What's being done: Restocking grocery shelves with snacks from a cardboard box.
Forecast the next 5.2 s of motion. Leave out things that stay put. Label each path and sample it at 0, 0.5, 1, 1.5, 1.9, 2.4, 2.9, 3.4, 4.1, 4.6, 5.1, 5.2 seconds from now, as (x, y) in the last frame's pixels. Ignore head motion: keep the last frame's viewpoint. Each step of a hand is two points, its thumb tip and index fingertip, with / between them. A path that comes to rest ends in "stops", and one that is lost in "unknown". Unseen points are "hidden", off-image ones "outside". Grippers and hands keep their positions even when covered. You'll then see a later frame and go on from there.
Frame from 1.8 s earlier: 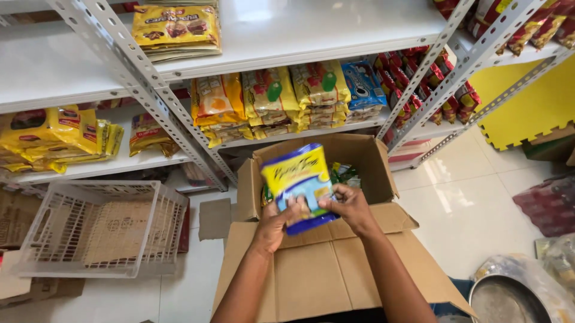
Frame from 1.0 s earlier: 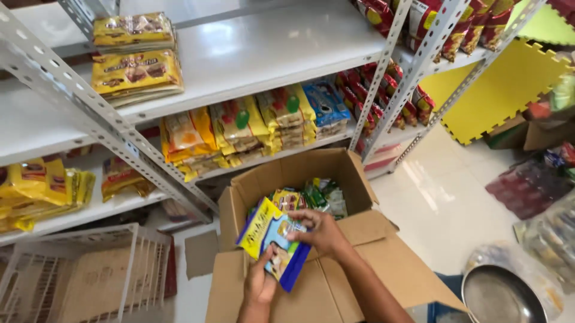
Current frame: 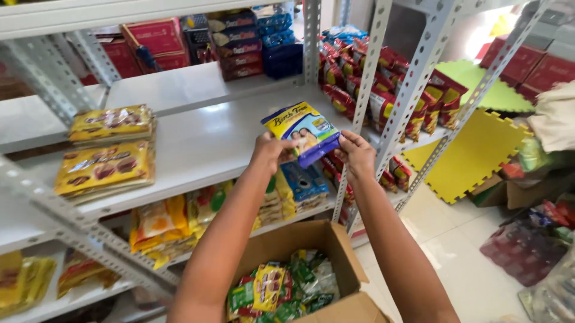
yellow and blue Birch Tree milk pouch: (301, 132) (317, 124) (318, 124) stops
yellow Kopiko Cafe Mocha pack: (268, 287) (268, 287) (268, 287) (268, 287) (268, 287) (268, 287) (268, 287) (254, 286) (258, 277) (276, 294) outside outside
left hand: (296, 142)/(286, 133) (309, 135)/(302, 125) (308, 132)/(307, 128) (303, 135)/(305, 123) (267, 236)/(268, 227) (205, 314)/(202, 301) outside/(202, 308) outside/(200, 308) outside/(202, 310) (203, 316)/(234, 304) outside outside
right hand: (341, 140)/(340, 135) (336, 158)/(336, 137) (334, 159)/(334, 137) (325, 187)/(319, 174) (313, 263)/(308, 250) (298, 298)/(298, 298) (294, 287)/(298, 289) (264, 279)/(262, 264) (268, 283)/(272, 276) (306, 302)/(306, 298) outside/(281, 318) outside/(279, 317)

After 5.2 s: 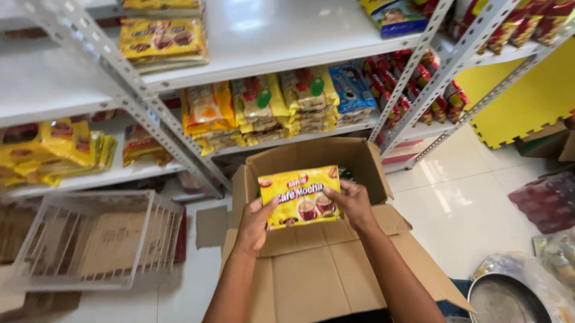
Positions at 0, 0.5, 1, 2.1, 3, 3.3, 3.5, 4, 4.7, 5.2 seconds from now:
yellow Kopiko Cafe Mocha pack: (300, 197) (295, 189) (252, 95) (156, 11) (142, 33) stops
yellow and blue Birch Tree milk pouch: (331, 171) (331, 171) (331, 171) (331, 171) (331, 171) (331, 171) (331, 171) (331, 171) (332, 177) (325, 191)
left hand: (276, 200)/(282, 193) (272, 202)/(276, 191) (216, 110)/(219, 107) (130, 8)/(125, 2) (185, 31)/outside (250, 155)/(242, 150) (251, 191)/(246, 187) (246, 213)/(235, 199) (248, 213)/(239, 199) (258, 212)/(243, 196)
right hand: (326, 189)/(323, 186) (326, 180)/(319, 173) (302, 107)/(301, 108) (200, 26)/(209, 38) (234, 32)/(241, 36) (305, 132)/(307, 136) (332, 165)/(337, 172) (354, 176)/(356, 174) (331, 172)/(334, 167) (325, 191)/(329, 186)

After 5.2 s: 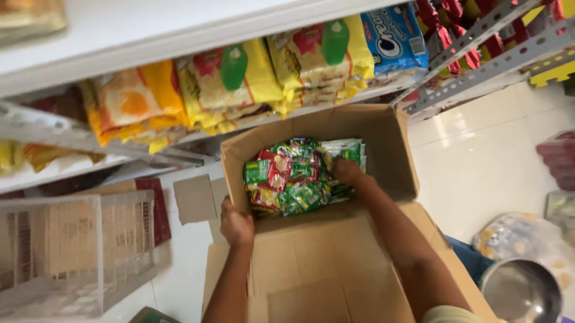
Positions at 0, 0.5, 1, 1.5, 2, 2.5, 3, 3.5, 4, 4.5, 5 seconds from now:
yellow and blue Birch Tree milk pouch: (328, 161) outside outside outside outside outside outside outside outside outside outside
left hand: (247, 218)/(225, 199) (333, 274)/(287, 235) (293, 301)/(280, 287) outside outside outside outside outside outside/(293, 307) outside/(287, 291) outside/(303, 295)
right hand: (330, 173)/(335, 164) (413, 243)/(365, 229) outside/(370, 280) outside/(355, 306) outside outside outside (423, 299)/(401, 286) outside/(327, 299) outside/(318, 305) (350, 316)/(339, 292)

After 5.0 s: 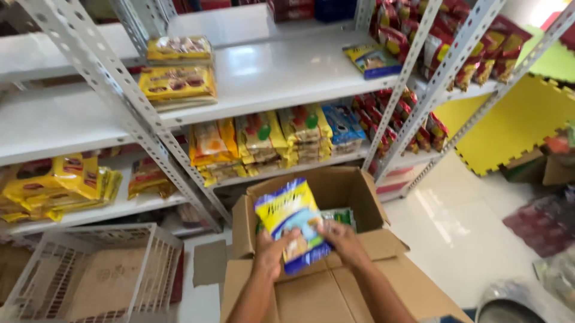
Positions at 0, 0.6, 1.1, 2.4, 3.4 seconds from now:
yellow and blue Birch Tree milk pouch: (373, 60) (373, 60) (373, 60) (363, 48) (365, 43)
yellow and blue Birch Tree milk pouch: (292, 224) (353, 71) (367, 54) (359, 43) (361, 39)
left hand: (299, 235)/(291, 219) (347, 81)/(342, 72) (358, 57)/(357, 55) (340, 49)/(330, 35) (360, 44)/(341, 41)
right hand: (318, 230)/(313, 227) (389, 81)/(386, 75) (392, 72)/(401, 57) (366, 67)/(371, 61) (383, 59)/(395, 40)

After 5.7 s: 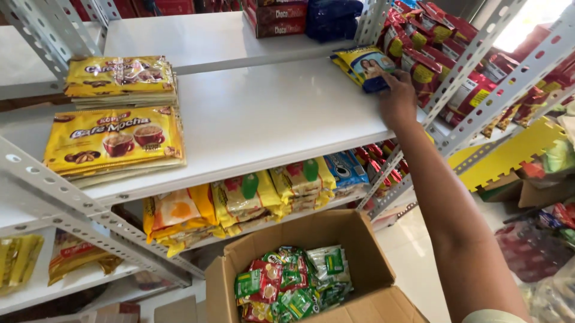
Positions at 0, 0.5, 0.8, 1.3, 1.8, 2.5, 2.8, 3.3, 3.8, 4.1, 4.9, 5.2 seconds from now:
bunch of cream Kopiko Blanca packs: (330, 266) (330, 266) (330, 266) (330, 266) (330, 266) (330, 266) (330, 266) (330, 266) (330, 266) (317, 239) (334, 242) (325, 245)
right hand: (384, 93)/(383, 71) (384, 82)/(381, 69) (388, 76)/(384, 63) (390, 156)/(381, 152) (337, 268)/(334, 265) (295, 253)/(300, 255) (301, 255)/(307, 255) (290, 253)/(291, 254) (277, 263)/(279, 265) (313, 238)/(318, 234) (310, 218)/(311, 216) (312, 230)/(312, 229)

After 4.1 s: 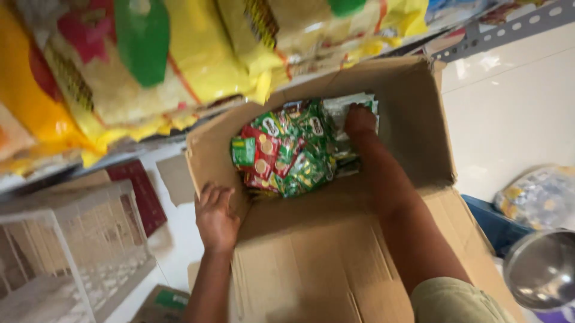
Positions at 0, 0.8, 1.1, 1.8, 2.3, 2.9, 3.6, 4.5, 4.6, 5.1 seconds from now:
bunch of cream Kopiko Blanca packs: (349, 115) (397, 88) (380, 104) (316, 162) (278, 171) (276, 153) (288, 189) (283, 267) (282, 282) outside
cream Kopiko Blanca coffee pack: hidden hidden hidden hidden (270, 185) (265, 184) (325, 178) outside outside outside
left hand: (228, 210)/(232, 190) (235, 209)/(241, 191) (234, 194)/(240, 179) (234, 194)/(236, 178) (229, 192)/(233, 183) (228, 193)/(232, 183) (259, 193)/(258, 181) outside outside outside
right hand: (344, 121)/(351, 115) (345, 94)/(346, 91) (344, 112)/(344, 109) (329, 150)/(316, 129) (293, 140)/(291, 137) (258, 180)/(241, 172) (342, 190)/(340, 175) outside outside outside

